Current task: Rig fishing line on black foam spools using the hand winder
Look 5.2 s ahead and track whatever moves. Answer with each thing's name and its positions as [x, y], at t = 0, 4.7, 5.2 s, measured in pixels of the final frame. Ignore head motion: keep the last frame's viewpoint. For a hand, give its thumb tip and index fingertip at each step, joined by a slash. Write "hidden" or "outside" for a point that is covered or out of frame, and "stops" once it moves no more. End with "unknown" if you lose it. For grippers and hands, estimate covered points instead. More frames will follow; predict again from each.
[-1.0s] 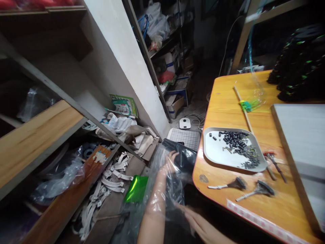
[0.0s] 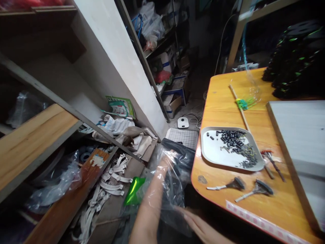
right hand: [185, 217]/[175, 208] [192, 222]/[178, 207] [189, 222]/[178, 210]

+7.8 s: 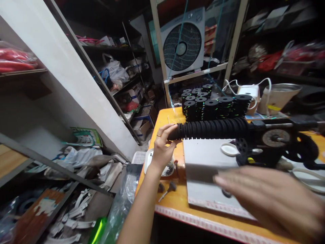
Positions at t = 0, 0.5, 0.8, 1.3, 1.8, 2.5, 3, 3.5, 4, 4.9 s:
short stack of black foam spools: [173, 133] [171, 133] [169, 134] [173, 132] [164, 130] [153, 132] [159, 140] [158, 136] stops
small black round nut: [226, 194] [226, 194] [226, 194] [226, 194] [226, 194] [226, 194] [226, 194] [194, 165] [170, 142] [179, 130]
left hand: [179, 140]/[178, 127] [179, 139]/[176, 122] [177, 139]/[175, 125] [180, 138]/[181, 125] [170, 137]/[167, 124] [152, 127]/[150, 124] [158, 133]/[156, 132] [227, 197]/[238, 194] [175, 140]/[176, 138] [181, 127]/[176, 125]
right hand: [230, 192]/[210, 178] [180, 136]/[174, 120] [180, 136]/[174, 118] [181, 135]/[177, 109] [181, 137]/[176, 114] [181, 135]/[180, 124] [181, 138]/[182, 124] [182, 139]/[186, 128] [182, 138]/[185, 127] outside

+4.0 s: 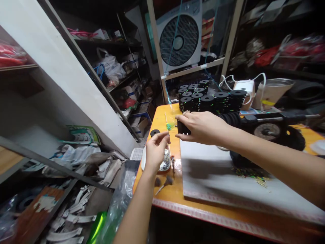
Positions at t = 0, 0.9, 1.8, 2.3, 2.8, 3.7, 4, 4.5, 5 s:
small black round nut: [166, 138] [175, 126] [172, 125] [173, 124] [175, 123] hidden hidden hidden hidden
black winder crank handle: [305, 119] [305, 119] [307, 118] [317, 153] outside outside stops
left hand: [171, 136]/[172, 134] [176, 124]/[172, 121] [177, 124]/[173, 122] [175, 118]/[174, 118] [179, 122]/[173, 116] [229, 137]/[229, 110] [232, 135]/[231, 110] [237, 135]/[231, 113] [237, 134]/[236, 111]
right hand: [177, 134]/[181, 123] outside [303, 123]/[292, 120] outside outside [250, 175]/[242, 170] [239, 170]/[234, 169] [247, 172]/[241, 172] [271, 163]/[265, 158]

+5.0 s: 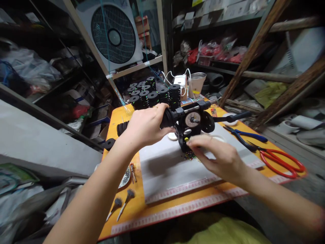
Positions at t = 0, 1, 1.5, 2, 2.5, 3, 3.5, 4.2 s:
long row of black foam spools: [150, 122] [146, 125] stops
tiny yellow line stopper: [187, 141] [169, 112] [170, 115] stops
left hand: [172, 130]/[168, 107] [116, 134]/[120, 132] stops
right hand: [196, 149]/[191, 148] [178, 114]/[168, 117] [180, 131]/[170, 130] [184, 156]/[182, 158] [168, 113]/[165, 115] [167, 115]/[163, 117] [173, 128]/[165, 127] [183, 161]/[181, 163]

